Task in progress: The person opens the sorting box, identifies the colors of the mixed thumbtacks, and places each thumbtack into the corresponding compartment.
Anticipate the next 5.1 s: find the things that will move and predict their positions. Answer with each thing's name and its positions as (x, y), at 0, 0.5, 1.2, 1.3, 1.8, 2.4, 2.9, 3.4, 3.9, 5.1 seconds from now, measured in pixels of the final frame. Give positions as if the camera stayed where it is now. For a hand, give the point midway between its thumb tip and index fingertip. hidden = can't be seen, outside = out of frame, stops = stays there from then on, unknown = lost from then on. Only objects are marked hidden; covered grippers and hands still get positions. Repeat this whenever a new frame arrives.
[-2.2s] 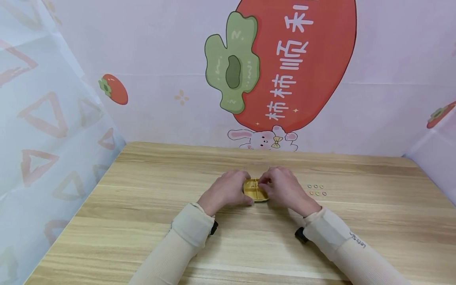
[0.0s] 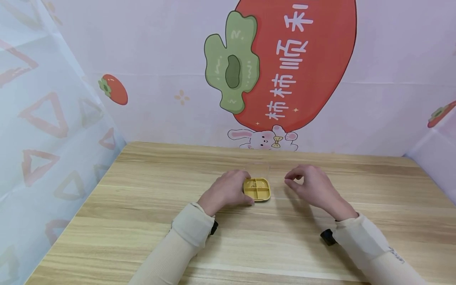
orange thumbtack: (312, 193) (312, 193) (312, 193) (312, 193) (312, 193) (312, 193) (312, 193) (312, 194) (311, 193) (311, 179)
right hand: (284, 182) (299, 178) (305, 183) (306, 183) (312, 182) (311, 189) (311, 191) (309, 194) (309, 194) (310, 181)

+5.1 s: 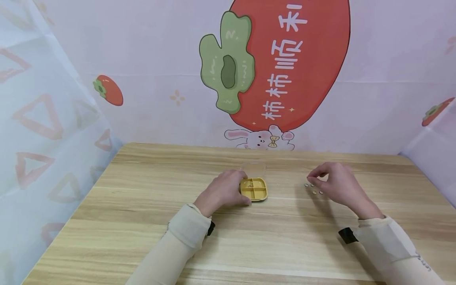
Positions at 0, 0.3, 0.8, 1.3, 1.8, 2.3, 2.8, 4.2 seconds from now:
orange thumbtack: (307, 178) (298, 180) (280, 182) (267, 184) (259, 185) (257, 185) (255, 184) hidden
right hand: (306, 181) (298, 182) (279, 183) (265, 186) (257, 187) (255, 186) (253, 186) (265, 187)

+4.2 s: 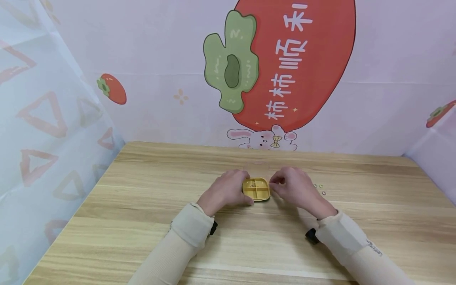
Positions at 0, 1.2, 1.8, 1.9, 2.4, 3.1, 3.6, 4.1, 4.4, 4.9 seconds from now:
right hand: (268, 187) (297, 184) (307, 186) (309, 188) (316, 193) (316, 196) (317, 197) (316, 194) (314, 192) (312, 192)

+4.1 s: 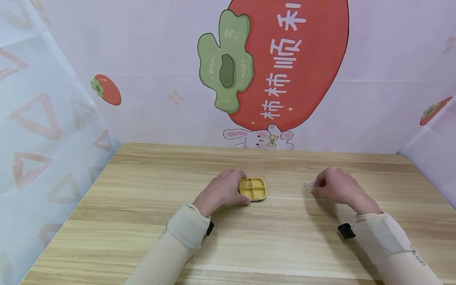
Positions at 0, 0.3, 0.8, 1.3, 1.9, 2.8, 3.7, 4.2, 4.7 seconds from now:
yellow-green thumbtack: (312, 192) (311, 189) (308, 189) (304, 188) (296, 187) (268, 189) (252, 192) stops
right hand: (312, 193) (310, 191) (308, 191) (303, 190) (296, 190) (268, 191) (250, 193) stops

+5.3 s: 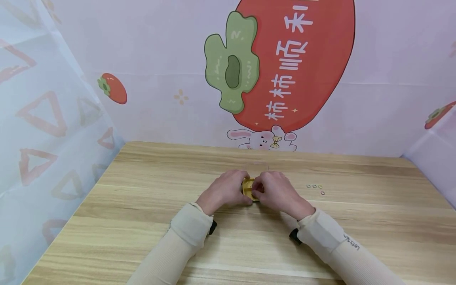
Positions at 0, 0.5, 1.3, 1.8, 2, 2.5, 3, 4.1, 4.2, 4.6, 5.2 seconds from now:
right hand: (249, 194) (251, 194) (270, 191) (284, 189) (288, 188) (293, 188) (310, 188) (321, 195) stops

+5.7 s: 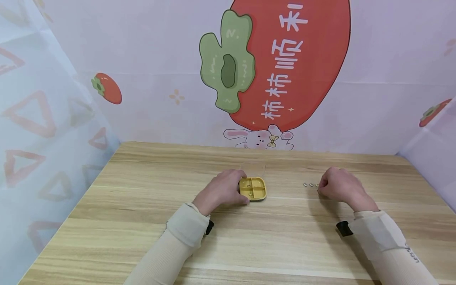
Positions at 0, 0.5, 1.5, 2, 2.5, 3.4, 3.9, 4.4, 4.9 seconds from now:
dark thumbtack: (318, 192) (319, 192) (318, 190) (308, 184) (294, 180) (270, 182) (259, 181) (250, 182) (248, 181)
right hand: (321, 194) (323, 194) (326, 192) (309, 186) (294, 182) (269, 184) (257, 184) (248, 186) (247, 184)

